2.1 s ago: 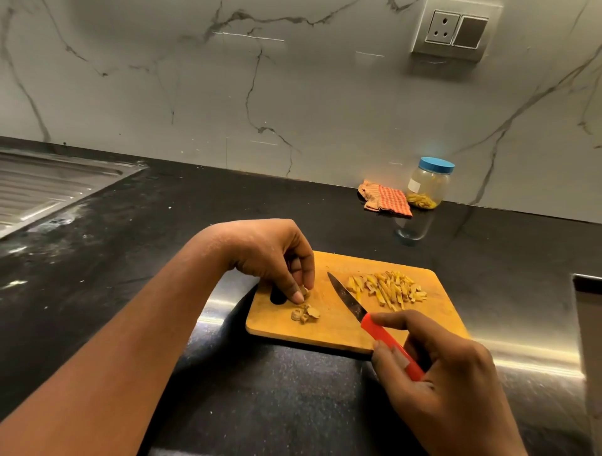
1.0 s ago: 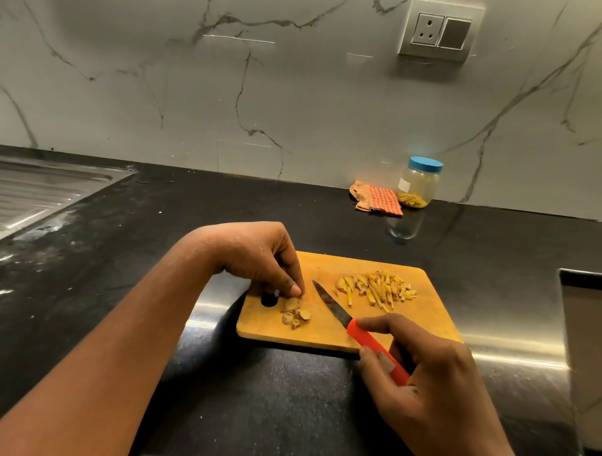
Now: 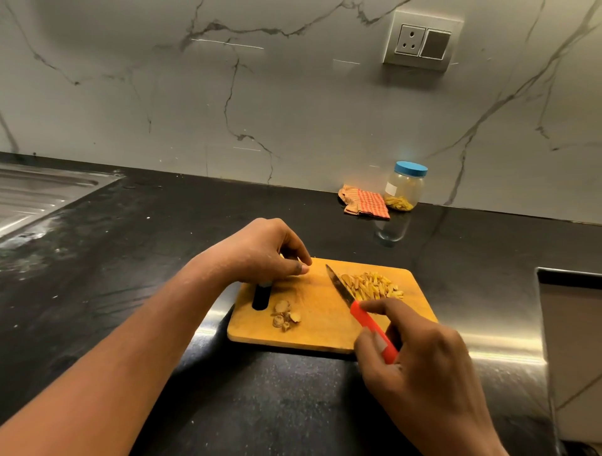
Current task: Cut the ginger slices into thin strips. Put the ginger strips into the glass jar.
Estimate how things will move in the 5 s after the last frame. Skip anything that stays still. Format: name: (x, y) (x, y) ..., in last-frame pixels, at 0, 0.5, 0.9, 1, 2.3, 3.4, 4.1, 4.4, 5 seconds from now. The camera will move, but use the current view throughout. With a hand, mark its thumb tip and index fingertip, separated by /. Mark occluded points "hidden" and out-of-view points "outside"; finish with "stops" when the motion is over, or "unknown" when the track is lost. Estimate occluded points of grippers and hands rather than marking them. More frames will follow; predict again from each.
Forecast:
red-handled knife: (358, 310) (314, 299) (310, 296) (308, 293) hidden (306, 309) stops
glass jar: (404, 189) (404, 189) (404, 189) (404, 189) (404, 189) (346, 221) (344, 225) (349, 226) (353, 230)
blue jar lid: (411, 168) (411, 168) (411, 168) (411, 168) (411, 168) (349, 182) (349, 190) (354, 195) (353, 193)
left hand: (308, 264)/(313, 262) (294, 255)/(299, 254) (309, 246)/(310, 244) (318, 237)/(319, 235) (413, 194)/(386, 169) (356, 229)/(348, 201) (348, 229)/(344, 203) (351, 231)/(352, 202) (353, 234)/(354, 207)
right hand: (356, 335)/(349, 311) (294, 309)/(301, 284) (293, 314)/(303, 288) (301, 302)/(311, 280) (399, 167)/(415, 151) (328, 184)/(348, 179) (340, 201)/(340, 188) (364, 179)/(358, 160) (334, 207)/(345, 180)

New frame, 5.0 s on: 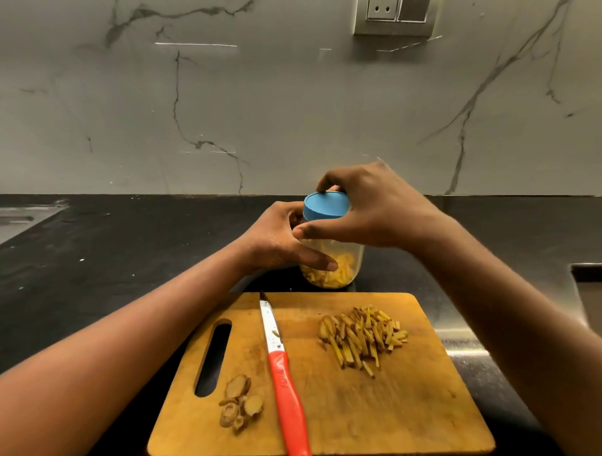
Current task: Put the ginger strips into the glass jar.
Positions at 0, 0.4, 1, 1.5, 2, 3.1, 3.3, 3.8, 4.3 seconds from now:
glass jar: (333, 252) (334, 253) (336, 248) (332, 245) (329, 241) (314, 256) stops
blue jar lid: (326, 205) (331, 205) (338, 182) (340, 209) (336, 240) (419, 284) stops
bunch of ginger strips: (362, 337) (362, 337) (362, 337) (362, 337) (362, 337) (353, 329) (356, 329) (355, 325) (342, 262)
left hand: (332, 258)/(333, 219) (331, 264)/(335, 220) (336, 261)/(339, 220) (328, 263)/(334, 217) (326, 262)/(333, 216) (330, 344)/(343, 304) (332, 336)/(344, 311) (331, 323)/(345, 303) (318, 265)/(335, 249)
right hand: (301, 228)/(316, 188) (309, 224)/(333, 194) (330, 197)/(324, 166) (383, 233)/(379, 224) (343, 242)/(344, 235) (349, 356)/(336, 313) (349, 350)/(337, 317) (352, 339)/(345, 322) (345, 279)/(342, 266)

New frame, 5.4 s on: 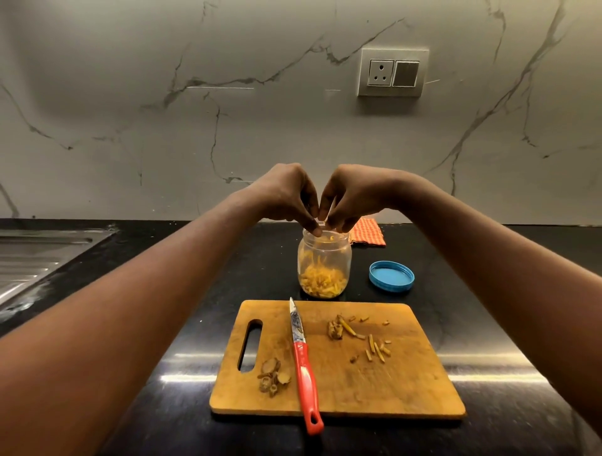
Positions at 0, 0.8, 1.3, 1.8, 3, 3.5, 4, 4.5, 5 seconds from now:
left hand: (322, 229)/(316, 216) (317, 212)/(316, 211) (342, 339)/(350, 301) (341, 322)/(351, 307) (327, 217)/(326, 212) (327, 219)/(328, 213) (331, 217)/(328, 215) (337, 215)/(322, 212) (352, 340)/(353, 321)
right hand: (328, 222)/(321, 217) (334, 207)/(328, 203) (386, 368)/(365, 302) (357, 325)/(350, 317) (341, 214)/(343, 212) (338, 218)/(336, 213) (379, 280)/(373, 277) (383, 324)/(377, 306) (369, 340)/(363, 323)

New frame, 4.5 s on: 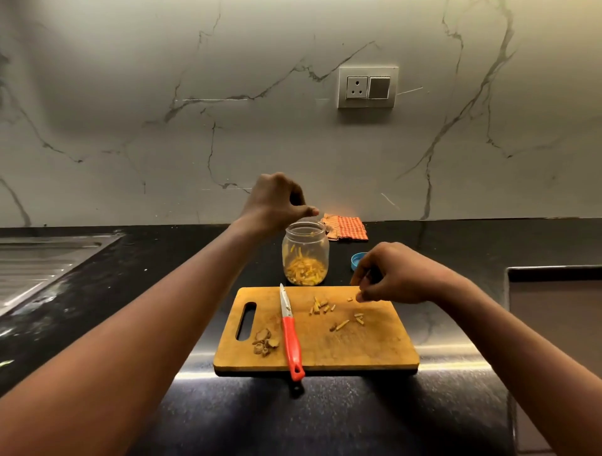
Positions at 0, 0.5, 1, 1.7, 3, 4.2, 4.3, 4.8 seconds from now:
left hand: (317, 211)/(304, 209) (331, 314)/(334, 300) (333, 308)/(335, 298) (337, 317)/(335, 307) (305, 218)/(305, 215) (358, 329)/(352, 322) (353, 327)/(352, 322) (347, 325)/(346, 318)
right hand: (356, 299)/(352, 285) (344, 312)/(341, 301) (348, 298)/(327, 296) (341, 312)/(336, 312) (314, 220)/(312, 216) (339, 275)/(339, 268) (341, 273)/(339, 267) (358, 307)/(352, 304)

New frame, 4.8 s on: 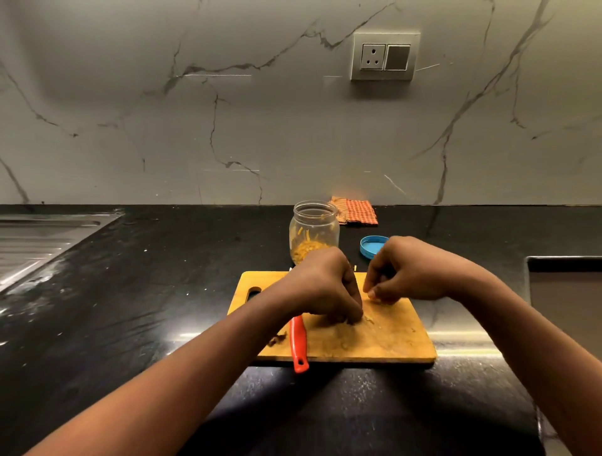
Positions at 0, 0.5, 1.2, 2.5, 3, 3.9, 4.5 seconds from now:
blue jar lid: (373, 246) (373, 246) (373, 246) (380, 249) (373, 218) (312, 211) (316, 212)
left hand: (358, 314)/(357, 306) (344, 290)/(350, 289) (323, 197)/(323, 200) (327, 248)/(298, 200) (326, 255)/(307, 212) (318, 253)/(308, 218) (319, 252)/(309, 220)
right hand: (370, 295)/(364, 291) (373, 318)/(367, 320) (340, 202)/(340, 202) (368, 250)/(367, 223) (356, 219)/(362, 199) (315, 215)/(299, 201) (295, 214)/(310, 200)

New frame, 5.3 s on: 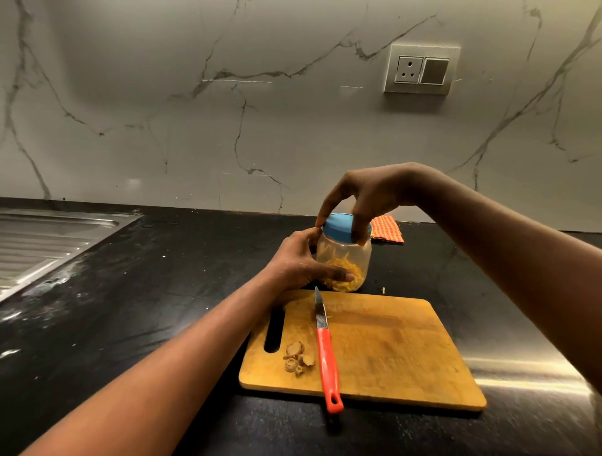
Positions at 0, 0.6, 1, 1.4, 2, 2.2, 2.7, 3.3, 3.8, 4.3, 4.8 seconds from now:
glass jar: (343, 260) (344, 259) (344, 260) (345, 259) (344, 259) (345, 260) (345, 259) (346, 260) (350, 260) (378, 260) (438, 238)
blue jar lid: (344, 227) (346, 227) (345, 228) (348, 230) (347, 224) (347, 228) (347, 227) (347, 229) (350, 230) (377, 228) (445, 211)
bunch of ginger strips: (342, 275) (343, 274) (343, 274) (344, 274) (343, 275) (344, 275) (344, 274) (345, 276) (351, 277) (378, 275) (438, 251)
left hand: (347, 273)/(337, 236) (347, 273)/(337, 234) (346, 273)/(336, 235) (348, 273)/(338, 237) (347, 273)/(341, 236) (349, 273)/(339, 236) (349, 273)/(336, 232) (353, 274)/(339, 233) (354, 275)/(345, 240) (385, 272)/(370, 237) (447, 247)/(426, 218)
right hand: (354, 239)/(318, 224) (360, 242)/(321, 226) (356, 244)/(319, 229) (325, 235)/(337, 218) (361, 237)/(323, 216) (348, 240)/(327, 219) (347, 243)/(322, 220) (341, 244)/(324, 216) (339, 244)/(335, 214) (362, 243)/(363, 212) (452, 226)/(422, 204)

